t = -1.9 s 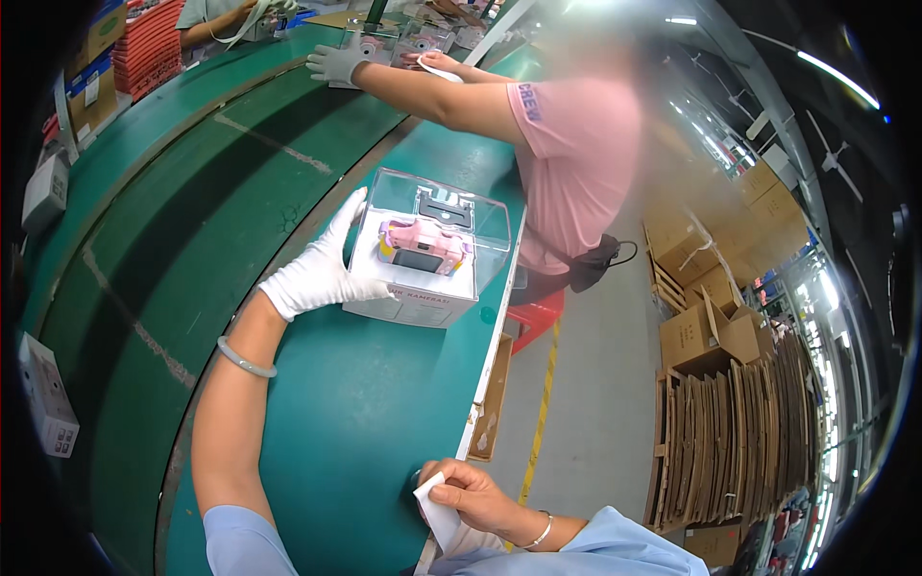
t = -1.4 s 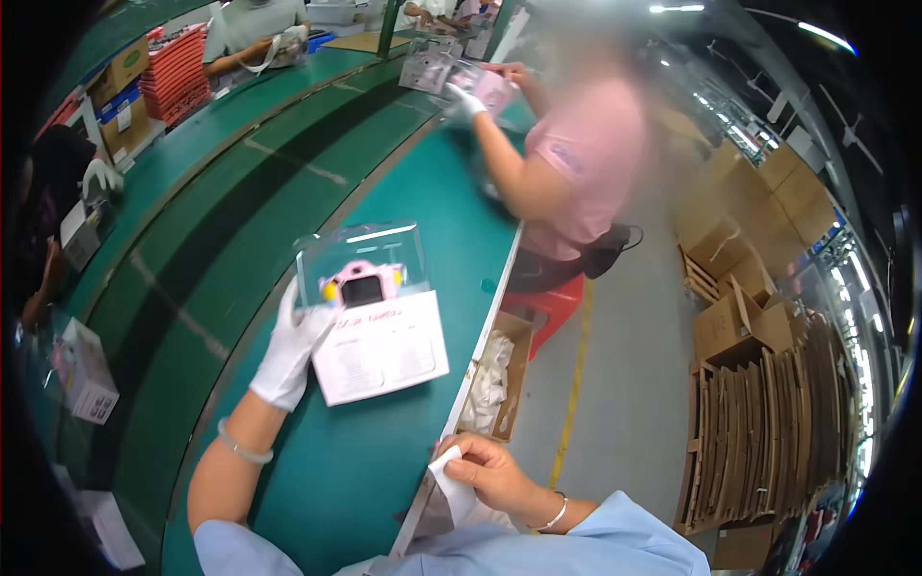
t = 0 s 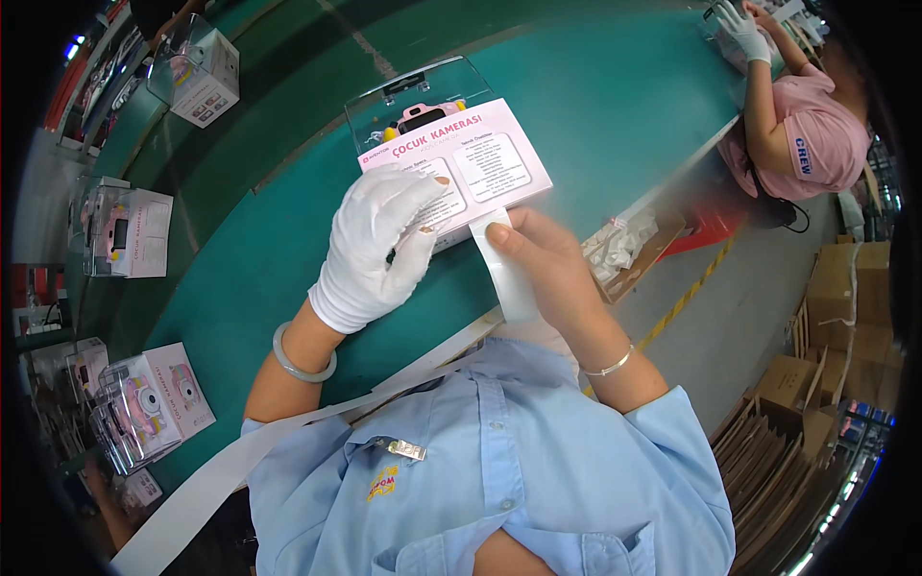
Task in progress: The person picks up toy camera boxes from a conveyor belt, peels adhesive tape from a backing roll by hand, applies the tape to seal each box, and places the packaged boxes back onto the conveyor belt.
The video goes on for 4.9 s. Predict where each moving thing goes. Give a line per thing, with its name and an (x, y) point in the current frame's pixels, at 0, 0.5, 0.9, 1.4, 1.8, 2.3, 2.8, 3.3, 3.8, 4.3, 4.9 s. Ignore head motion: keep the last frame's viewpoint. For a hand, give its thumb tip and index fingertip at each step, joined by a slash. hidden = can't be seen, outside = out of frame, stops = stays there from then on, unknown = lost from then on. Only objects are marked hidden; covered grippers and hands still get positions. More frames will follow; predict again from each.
pink toy camera box with clear lid: (447, 153) (461, 135) (461, 131) (470, 118) (489, 129) (471, 60) (308, 32) stops
long white tape backing strip: (501, 264) (507, 254) (500, 256) (529, 257) (570, 208) (607, 193) (596, 197) (630, 199) (653, 207) (661, 199) (688, 192)
left hand: (427, 231)/(440, 194) (466, 222)/(484, 195) (478, 206)/(477, 188) (490, 186)/(489, 159) (396, 91)/(381, 88) (437, 21)/outside (313, 35)/(275, 16) (602, 197)/(609, 148) (634, 177)/(632, 160) (644, 163)/(640, 151) (671, 171)/(674, 159)
right hand: (497, 225)/(489, 236) (493, 214)/(489, 227) (485, 216)/(490, 231) (523, 232)/(531, 236) (577, 152)/(570, 159) (623, 153)/(613, 161) (599, 170)/(594, 181) (641, 176)/(637, 169) (678, 187)/(654, 189) (685, 189)/(661, 188) (703, 178)/(687, 174)

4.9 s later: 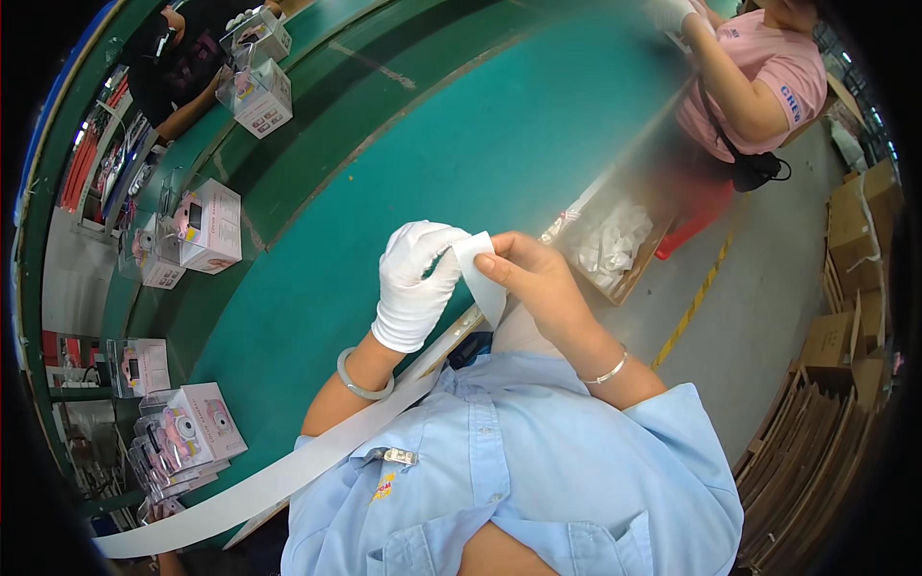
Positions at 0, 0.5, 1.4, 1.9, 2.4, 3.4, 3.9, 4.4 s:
pink toy camera box with clear lid: hidden (575, 28) (575, 28) (575, 28) (575, 28) (460, 133) (436, 172) (441, 162)
long white tape backing strip: (481, 274) (504, 258) (541, 212) (575, 183) (628, 152) (616, 164) (553, 198) (516, 193)
left hand: (463, 254)/(460, 241) (488, 245)/(492, 239) (538, 195)/(532, 196) (561, 168)/(557, 164) (601, 102)/(593, 73) (438, 66)/(445, 72) (435, 181)/(425, 142) (474, 196)/(468, 167)
right hand: (481, 258)/(475, 254) (505, 237)/(503, 231) (542, 174)/(540, 181) (574, 151)/(569, 156) (637, 138)/(629, 135) (617, 148)/(609, 153) (550, 171)/(542, 177) (511, 167)/(505, 177)

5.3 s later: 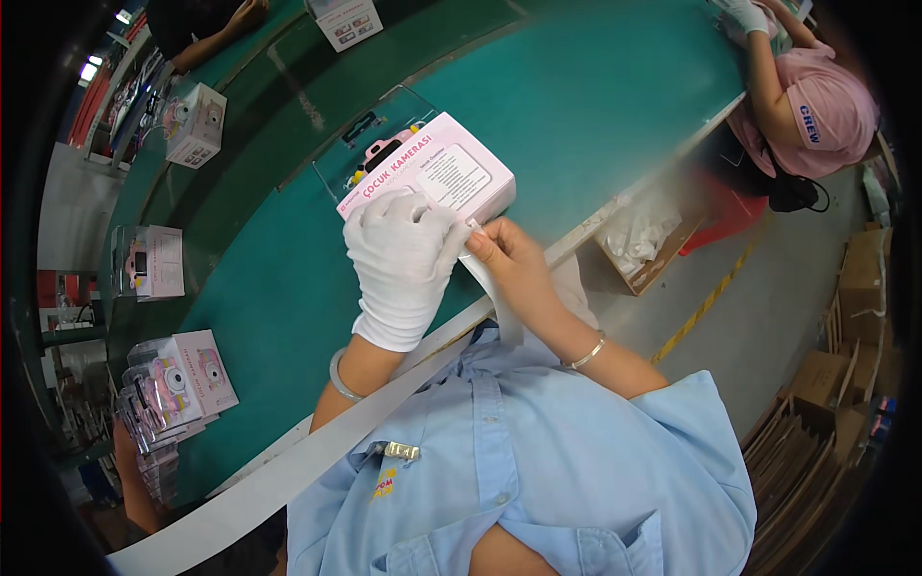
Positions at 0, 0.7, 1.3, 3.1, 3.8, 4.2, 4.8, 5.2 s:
pink toy camera box with clear lid: (418, 176) (429, 159) (454, 130) (252, 111) stops
long white tape backing strip: (484, 271) (542, 250) (539, 228) (571, 209) (601, 204) (620, 198) (640, 191) (648, 186)
left hand: (455, 229)/(447, 222) (455, 220)/(423, 158) (377, 103)/(355, 92) (542, 184)/(553, 162) (583, 182)/(589, 171) (606, 182)/(604, 175) (618, 187)/(614, 184) (632, 176)/(628, 176)
right hand: (470, 236)/(475, 250) (537, 231)/(533, 231) (533, 202)/(530, 206) (585, 190)/(566, 194) (607, 175)/(597, 161) (625, 162)/(619, 163) (646, 146)/(636, 162) (650, 135)/(641, 154)

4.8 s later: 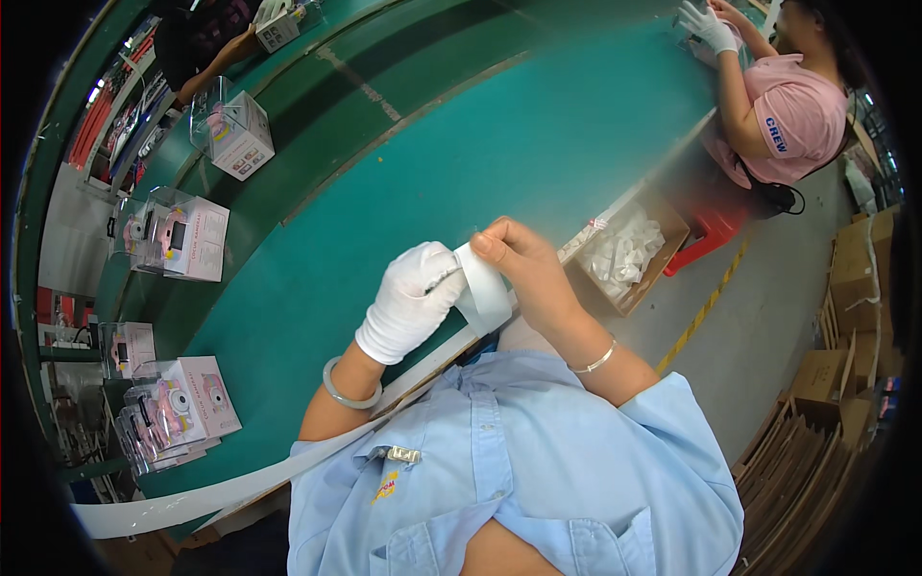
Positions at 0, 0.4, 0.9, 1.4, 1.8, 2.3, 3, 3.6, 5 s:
pink toy camera box with clear lid: hidden hidden hidden (736, 27) (736, 27) (677, 8) (582, 83) (547, 134) (563, 112)
long white tape backing strip: (483, 281) (495, 273) (531, 253) (593, 232) (611, 221) (601, 231) (644, 238) (600, 229) (598, 233)
left hand: (463, 277)/(459, 274) (480, 262)/(479, 261) (514, 243)/(507, 248) (563, 302)/(567, 293) (520, 107)/(516, 80) (623, 22)/outside (455, 85)/(454, 96) (539, 244)/(542, 173) (552, 188)/(551, 171)
right hand: (480, 236)/(479, 249) (488, 220)/(486, 239) (529, 216)/(519, 219) (600, 180)/(589, 184) (612, 190)/(600, 193) (601, 205)/(589, 205) (645, 222)/(637, 222) (605, 205)/(591, 207) (597, 214)/(595, 223)

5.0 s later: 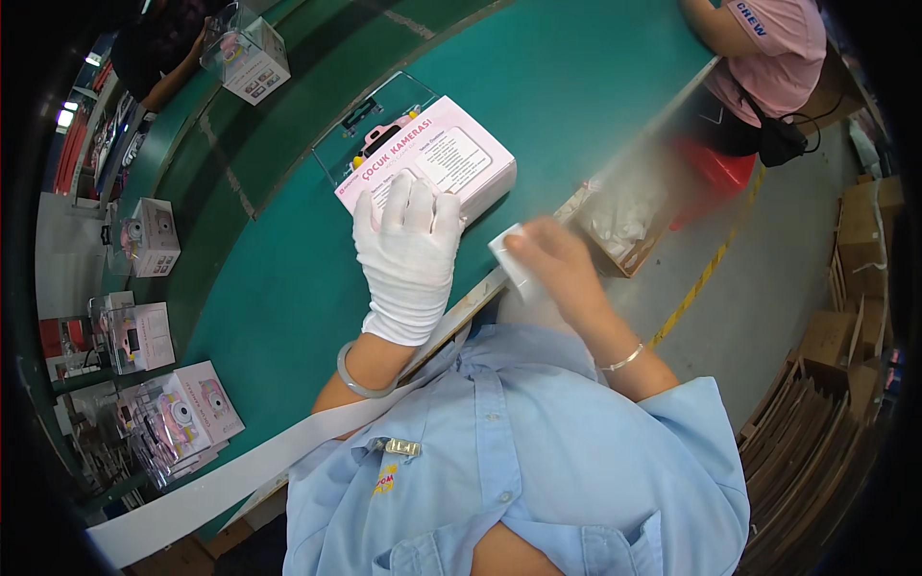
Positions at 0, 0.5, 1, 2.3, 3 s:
pink toy camera box with clear lid: (418, 161) (422, 154) (469, 141) (590, 96) (562, 81)
long white tape backing strip: (514, 261) (489, 238) (509, 234) (567, 202) (577, 183)
left hand: (454, 220)/(445, 206) (320, 166)/(297, 140) (397, 146)/(394, 115) (501, 109)/(498, 77) (523, 98)/(517, 67)
right hand: (510, 239)/(511, 247) (487, 206)/(485, 208) (496, 215)/(499, 218) (576, 194)/(550, 168) (583, 168)/(558, 151)

